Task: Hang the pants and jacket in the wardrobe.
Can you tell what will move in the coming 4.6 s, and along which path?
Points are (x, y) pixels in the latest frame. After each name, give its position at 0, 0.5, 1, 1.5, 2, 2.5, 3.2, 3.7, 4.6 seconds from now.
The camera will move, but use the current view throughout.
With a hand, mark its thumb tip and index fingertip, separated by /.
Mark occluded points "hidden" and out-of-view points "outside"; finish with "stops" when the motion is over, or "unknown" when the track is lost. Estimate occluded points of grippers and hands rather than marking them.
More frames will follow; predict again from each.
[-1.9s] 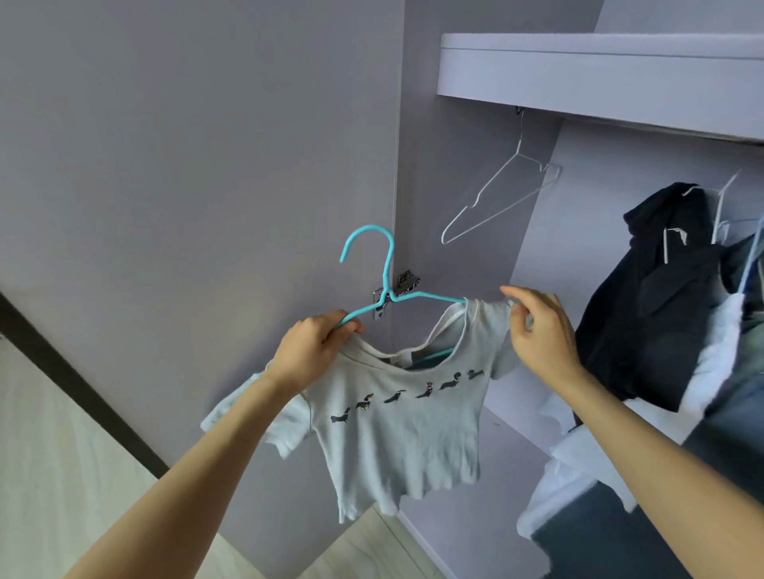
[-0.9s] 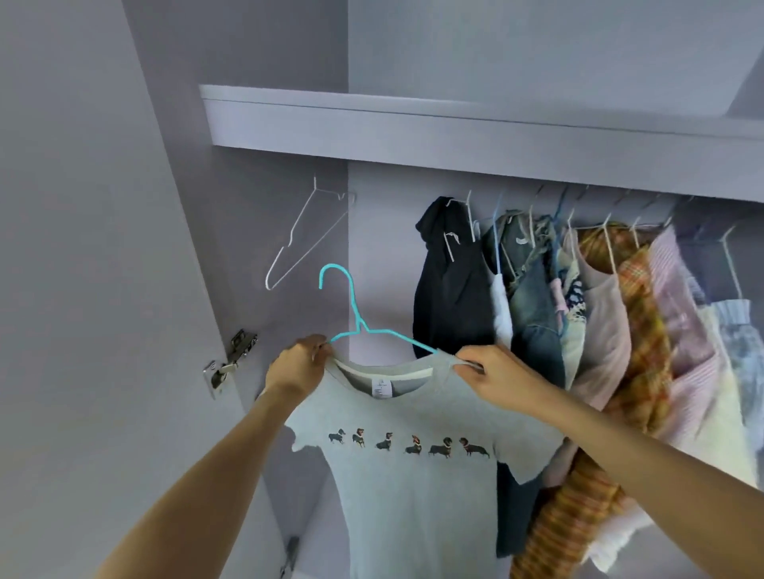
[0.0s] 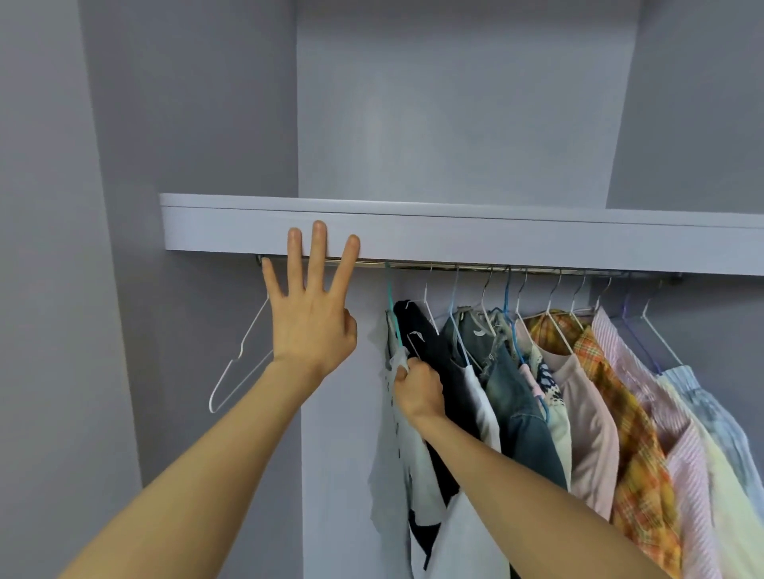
gray dachshund-print T-shirt: (409, 454) (396, 445) stops
left hand: (337, 315)/(346, 237) (329, 385)/(321, 320) outside unknown
right hand: (403, 363)/(405, 372) (403, 415)/(394, 395) outside unknown

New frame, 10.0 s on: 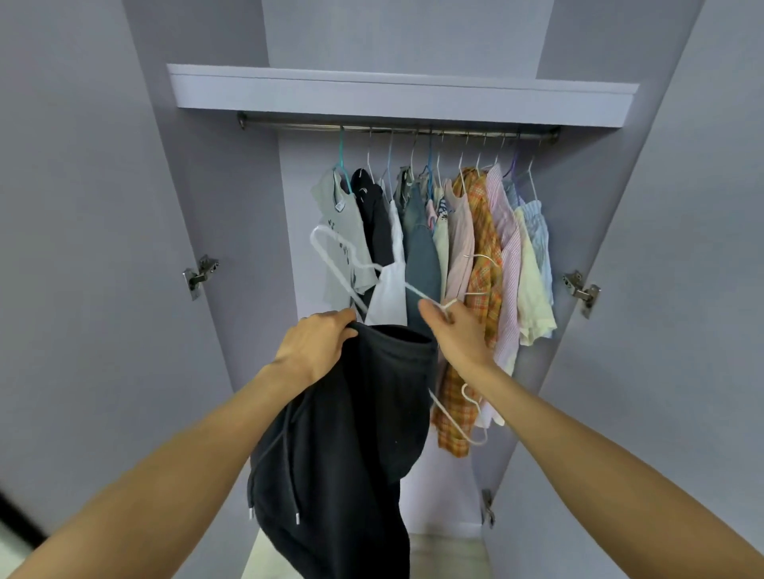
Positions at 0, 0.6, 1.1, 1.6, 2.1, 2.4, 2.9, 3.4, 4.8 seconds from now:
black drawstring sweatpants: (346, 454) (387, 441) (412, 383) (372, 390) (319, 384) (310, 338) (312, 346) (291, 348) (350, 388)
white wire hanger: (412, 310) (428, 287) (445, 243) (439, 257) (423, 183) (363, 220) (341, 243) (336, 269) (339, 274)
left hand: (353, 322)/(348, 324) (373, 363)/(367, 363) (380, 367)/(383, 381) (309, 259)/(318, 256) (294, 259)/(297, 269) (285, 220)/(293, 229) (238, 233)/(253, 238) (220, 223)/(245, 229) (264, 348)/(245, 279)
right hand: (422, 301)/(439, 323) (424, 291)/(419, 297) (435, 245)/(428, 239) (460, 240)/(453, 261) (460, 207)/(456, 214) (406, 236)/(403, 247) (383, 245)/(371, 255) (370, 280)/(362, 283) (340, 237)/(329, 247)

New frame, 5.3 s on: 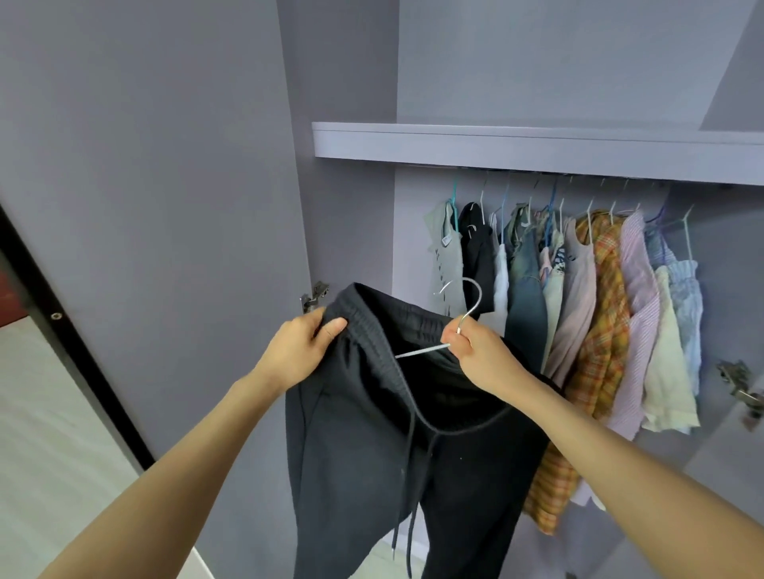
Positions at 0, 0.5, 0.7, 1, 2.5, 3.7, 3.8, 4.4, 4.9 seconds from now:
black drawstring sweatpants: (412, 448) (425, 435) (430, 436) (429, 441) (432, 421) (435, 402) (433, 398) (444, 394) (434, 413)
white wire hanger: (444, 352) (475, 328) (481, 329) (443, 335) (430, 308) (441, 300) (439, 294) (417, 274) (458, 303)
left hand: (343, 319)/(336, 338) (313, 358)/(304, 321) (332, 353)/(315, 293) (395, 323)/(395, 316) (313, 319)/(307, 289) (364, 301)/(359, 292) (362, 301)/(356, 300) (342, 299)/(342, 312) (381, 312)/(369, 325)
right hand: (455, 334)/(448, 343) (503, 303)/(486, 303) (505, 300)/(490, 303) (452, 301)/(442, 310) (513, 337)/(512, 338) (561, 376)/(554, 366) (562, 365)/(562, 367) (598, 369)/(591, 370) (473, 315)/(478, 283)

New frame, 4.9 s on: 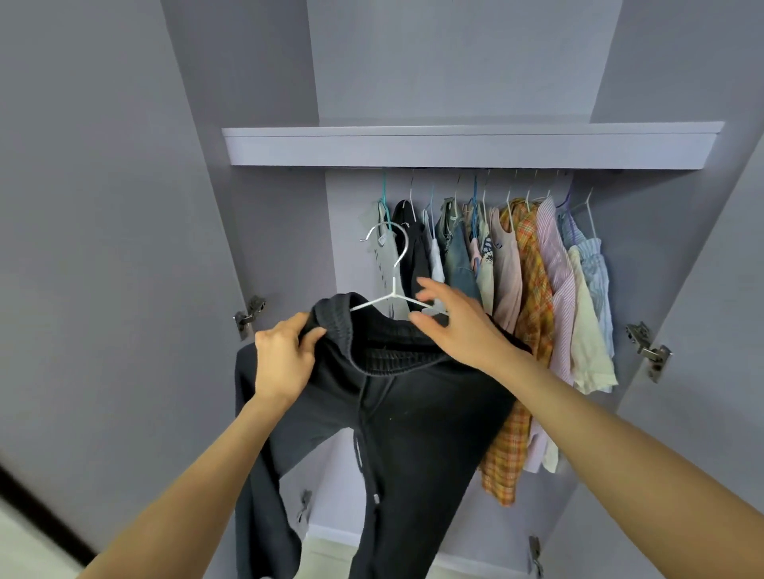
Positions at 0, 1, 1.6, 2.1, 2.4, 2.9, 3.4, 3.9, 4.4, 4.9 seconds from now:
black drawstring sweatpants: (382, 418) (382, 436) (392, 432) (378, 452) (349, 439) (358, 392) (359, 317) (348, 289) (333, 316) (333, 316)
white wire hanger: (394, 304) (429, 334) (414, 329) (379, 344) (333, 322) (304, 279) (339, 207) (346, 207) (332, 211) hidden
left hand: (318, 323)/(307, 338) (286, 365)/(282, 362) (303, 396)/(275, 332) (310, 346)/(313, 345) (266, 335)/(271, 333) (276, 291)/(264, 268) (290, 211)/(286, 160) (301, 208)/(294, 162) (256, 353)/(258, 335) outside
right hand: (409, 314)/(411, 282) (429, 292)/(422, 309) (421, 291)/(408, 296) (379, 314)/(368, 323) (446, 345)/(436, 326) (395, 297)/(402, 306) (379, 241)/(387, 241) (362, 246)/(376, 237) (312, 342)/(299, 347) outside

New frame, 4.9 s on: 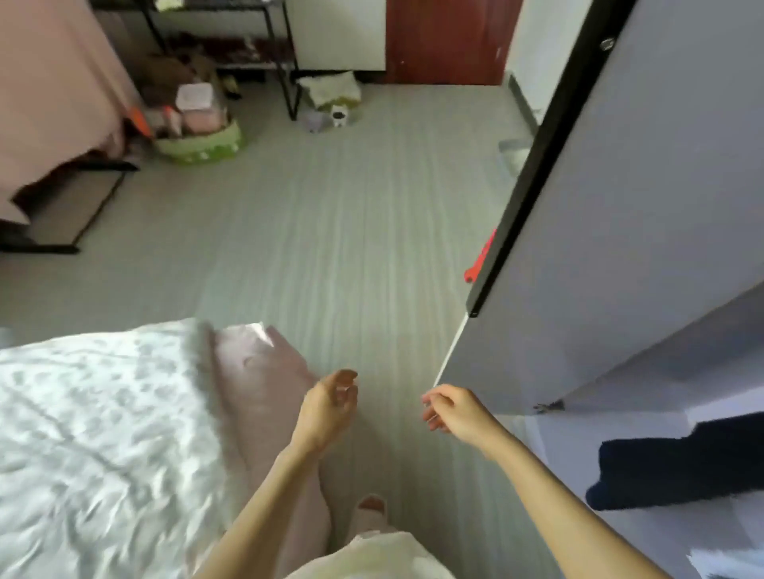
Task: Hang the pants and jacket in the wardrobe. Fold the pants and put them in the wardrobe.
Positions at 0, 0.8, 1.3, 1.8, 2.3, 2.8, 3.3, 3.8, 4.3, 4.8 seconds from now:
left hand: (351, 389)/(357, 378) (153, 283)/(158, 279) (144, 178)/(143, 179) outside outside outside outside outside outside outside
right hand: (435, 398)/(421, 403) (220, 255)/(212, 265) (181, 143)/(175, 148) (34, 168)/(29, 175) outside outside outside outside outside outside

